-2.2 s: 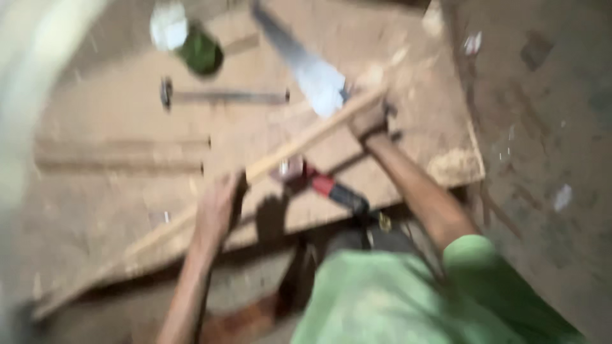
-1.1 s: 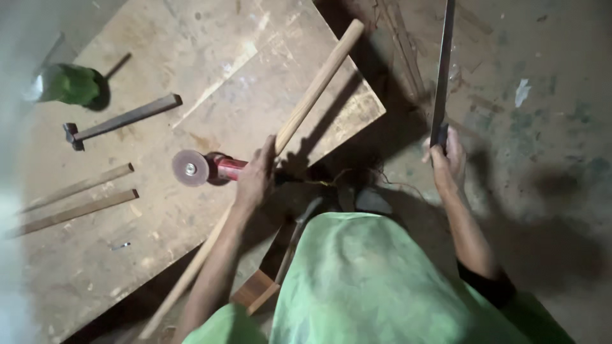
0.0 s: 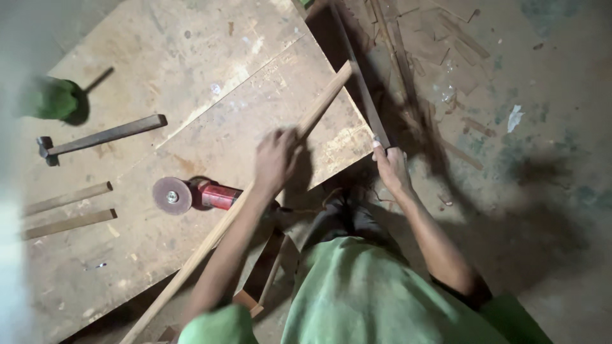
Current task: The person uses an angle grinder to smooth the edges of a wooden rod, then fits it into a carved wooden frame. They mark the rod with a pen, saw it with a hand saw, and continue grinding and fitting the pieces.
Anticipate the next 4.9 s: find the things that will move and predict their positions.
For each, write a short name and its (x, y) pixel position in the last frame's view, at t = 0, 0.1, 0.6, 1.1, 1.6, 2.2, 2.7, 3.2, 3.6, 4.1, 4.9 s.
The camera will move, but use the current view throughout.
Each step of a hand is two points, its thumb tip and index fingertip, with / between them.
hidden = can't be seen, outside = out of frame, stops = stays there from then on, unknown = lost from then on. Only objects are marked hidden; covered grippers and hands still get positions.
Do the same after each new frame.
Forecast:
long wooden rod: (239, 203) (241, 204) (300, 156) (363, 106) (365, 101) (319, 208) (277, 303) (286, 286) (289, 281) (292, 267) (295, 245)
hand saw with black handle: (363, 91) (365, 95) (395, 144) (373, 109) (395, 100) (370, 104) (372, 114) (388, 150) (367, 91) (362, 86) (407, 175)
left hand: (302, 148)/(295, 124) (324, 124)/(317, 99) (343, 134)/(344, 114) (362, 132)/(354, 109) (363, 124)/(357, 99) stops
right hand: (376, 145)/(378, 159) (375, 146)/(377, 160) (400, 162)/(399, 178) (401, 171)/(401, 183) (405, 171)/(408, 160) (389, 165)/(385, 160) (398, 177)/(392, 173) (414, 217)/(411, 206) (389, 156)/(389, 141) (387, 149)/(386, 134) (431, 233)/(429, 218)

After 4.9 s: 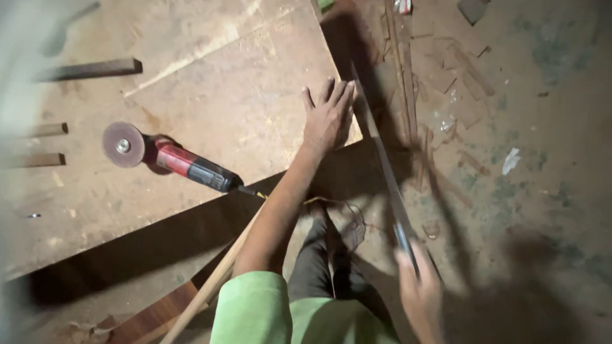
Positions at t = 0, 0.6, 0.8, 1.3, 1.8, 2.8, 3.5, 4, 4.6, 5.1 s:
long wooden rod: (251, 227) (252, 226) (258, 220) (255, 228) (258, 221) (256, 226) (258, 223) (258, 216) (241, 265) (260, 227)
hand saw with black handle: (387, 172) (369, 113) (365, 95) (361, 95) (364, 84) (360, 76) (399, 188) (386, 182) (386, 267) (314, 64)
left hand: (352, 110)/(351, 81) (352, 113)/(353, 83) (352, 109)/(354, 79) (354, 112)/(353, 84) (354, 112)/(355, 85) (353, 111)/(353, 83) (353, 106)/(354, 79) (353, 103)/(354, 76) (353, 98)/(352, 70) (352, 103)/(347, 82)
right hand: (402, 241)/(403, 225) (383, 177)/(388, 160) (378, 164)/(379, 149) (377, 157)/(379, 143) (381, 154)/(382, 138) (377, 146)/(378, 132) (411, 269)/(415, 252) (399, 257)/(401, 243) (406, 251)/(407, 242) (362, 139)/(355, 116)

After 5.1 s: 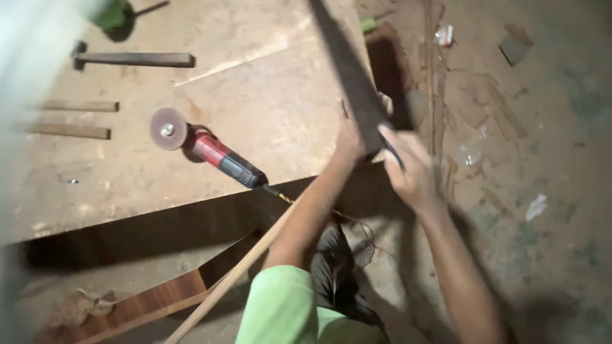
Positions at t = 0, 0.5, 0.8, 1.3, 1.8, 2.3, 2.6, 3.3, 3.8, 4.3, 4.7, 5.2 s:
long wooden rod: (275, 227) (270, 247) (315, 201) (240, 286) outside (183, 306) (178, 276) (175, 277) (173, 277) (187, 270) (200, 265) (184, 270)
hand saw with black handle: (354, 81) (288, 60) (288, 60) (288, 60) hidden hidden hidden hidden hidden hidden hidden hidden
left hand: (382, 122)/(381, 102) (395, 141)/(398, 119) (402, 131)/(409, 109) (286, 272)/(260, 264) outside (134, 335)/(122, 323) (150, 294)/(142, 285) (143, 297)/(136, 287) (138, 302)/(134, 290) (144, 299)/(139, 290) (149, 298)/(144, 289) (144, 298)/(140, 290)
right hand: (391, 157)/(387, 134) (328, 125)/(328, 99) (416, 251)/(425, 230) (315, 276)/(314, 259) outside (189, 307)/(178, 299) (187, 276)/(180, 269) (199, 275)/(196, 265) (195, 276)/(191, 268) (195, 276)/(192, 265) (197, 276)/(195, 266) (189, 272)/(184, 261)

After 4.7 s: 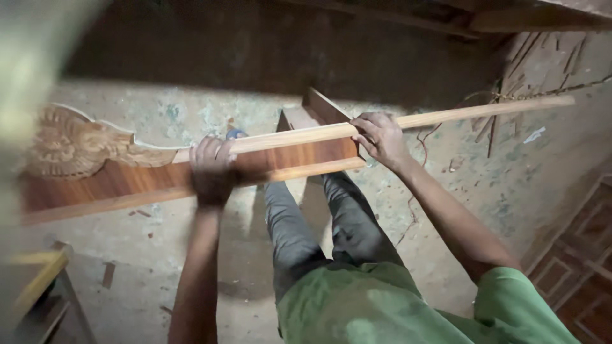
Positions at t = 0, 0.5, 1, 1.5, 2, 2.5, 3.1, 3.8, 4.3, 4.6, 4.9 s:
long wooden rod: (378, 125) (374, 129) (329, 142) (311, 142) (315, 141) (313, 140) (321, 137) (312, 141) (307, 143) (297, 147) (298, 146)
small blue and white pen: hidden hidden hidden (224, 155) (196, 178) (194, 181) (196, 181) (198, 181) stops
left hand: (235, 156)/(229, 141) (231, 155)/(227, 141) (233, 159)/(232, 140) (239, 166)/(230, 142) (252, 154)/(243, 134) (252, 152)/(242, 132) (253, 149)/(245, 130) (245, 151)/(238, 133) (240, 155)/(235, 137) (234, 157)/(231, 143) (235, 159)/(229, 149)
right hand: (354, 140)/(354, 125) (352, 132)/(349, 113) (330, 87)/(324, 73) (218, 154)/(206, 143) (188, 179)/(181, 173) (190, 178)/(176, 172) (191, 179)/(176, 170) (190, 177)/(176, 170) (190, 177)/(178, 169) stops

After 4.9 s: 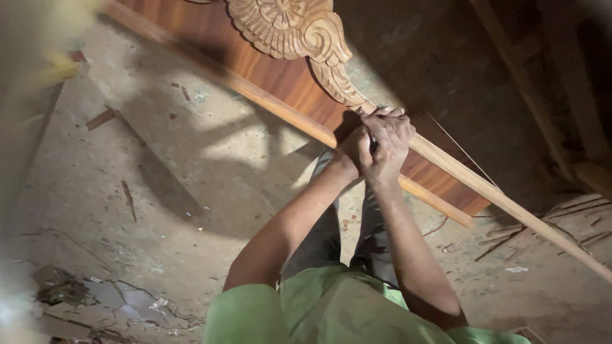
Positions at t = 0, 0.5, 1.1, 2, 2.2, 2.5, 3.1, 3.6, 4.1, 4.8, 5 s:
long wooden rod: (486, 189) (489, 190) (489, 189) (488, 189) (498, 193) (556, 223) (593, 316) outside outside outside outside
small blue and white pen: (372, 143) (375, 139) (374, 139) (369, 142) (375, 141) outside hidden hidden outside stops
left hand: (399, 146)/(402, 133) (397, 139)/(399, 130) (395, 136)/(394, 130) (395, 142)/(397, 128) (398, 138)/(401, 122) (404, 146)/(415, 128) (433, 213)/(452, 205) outside outside outside outside
right hand: (364, 132)/(366, 118) (368, 127)/(370, 116) (368, 127)/(370, 116) (360, 132)/(360, 120) (367, 135)/(367, 123) outside (586, 250)/(604, 229) outside outside outside outside

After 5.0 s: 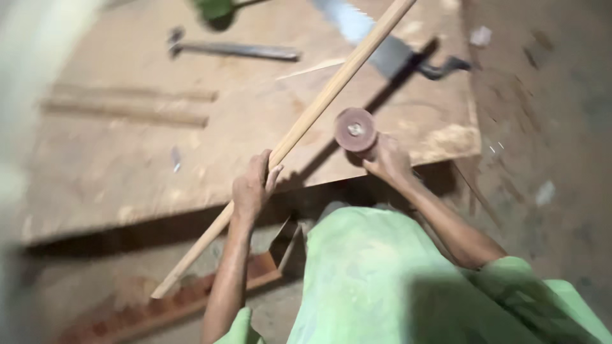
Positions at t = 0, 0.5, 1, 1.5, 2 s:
long wooden rod: (285, 147) (413, 127) (429, 128) stops
hand saw with black handle: (378, 43) (378, 43) (366, 36) (382, 5) (382, 5)
red and black angle grinder: (368, 145) (532, 211) (551, 197) (590, 140) outside
left hand: (282, 171)/(271, 155) (387, 138)/(385, 119) (413, 71)/(413, 61) (540, 199)/(540, 165) (586, 201)/(592, 172)
right hand: (367, 162)/(376, 143) (511, 210)/(541, 197) (532, 197)/(553, 189) (566, 138)/(591, 132) outside

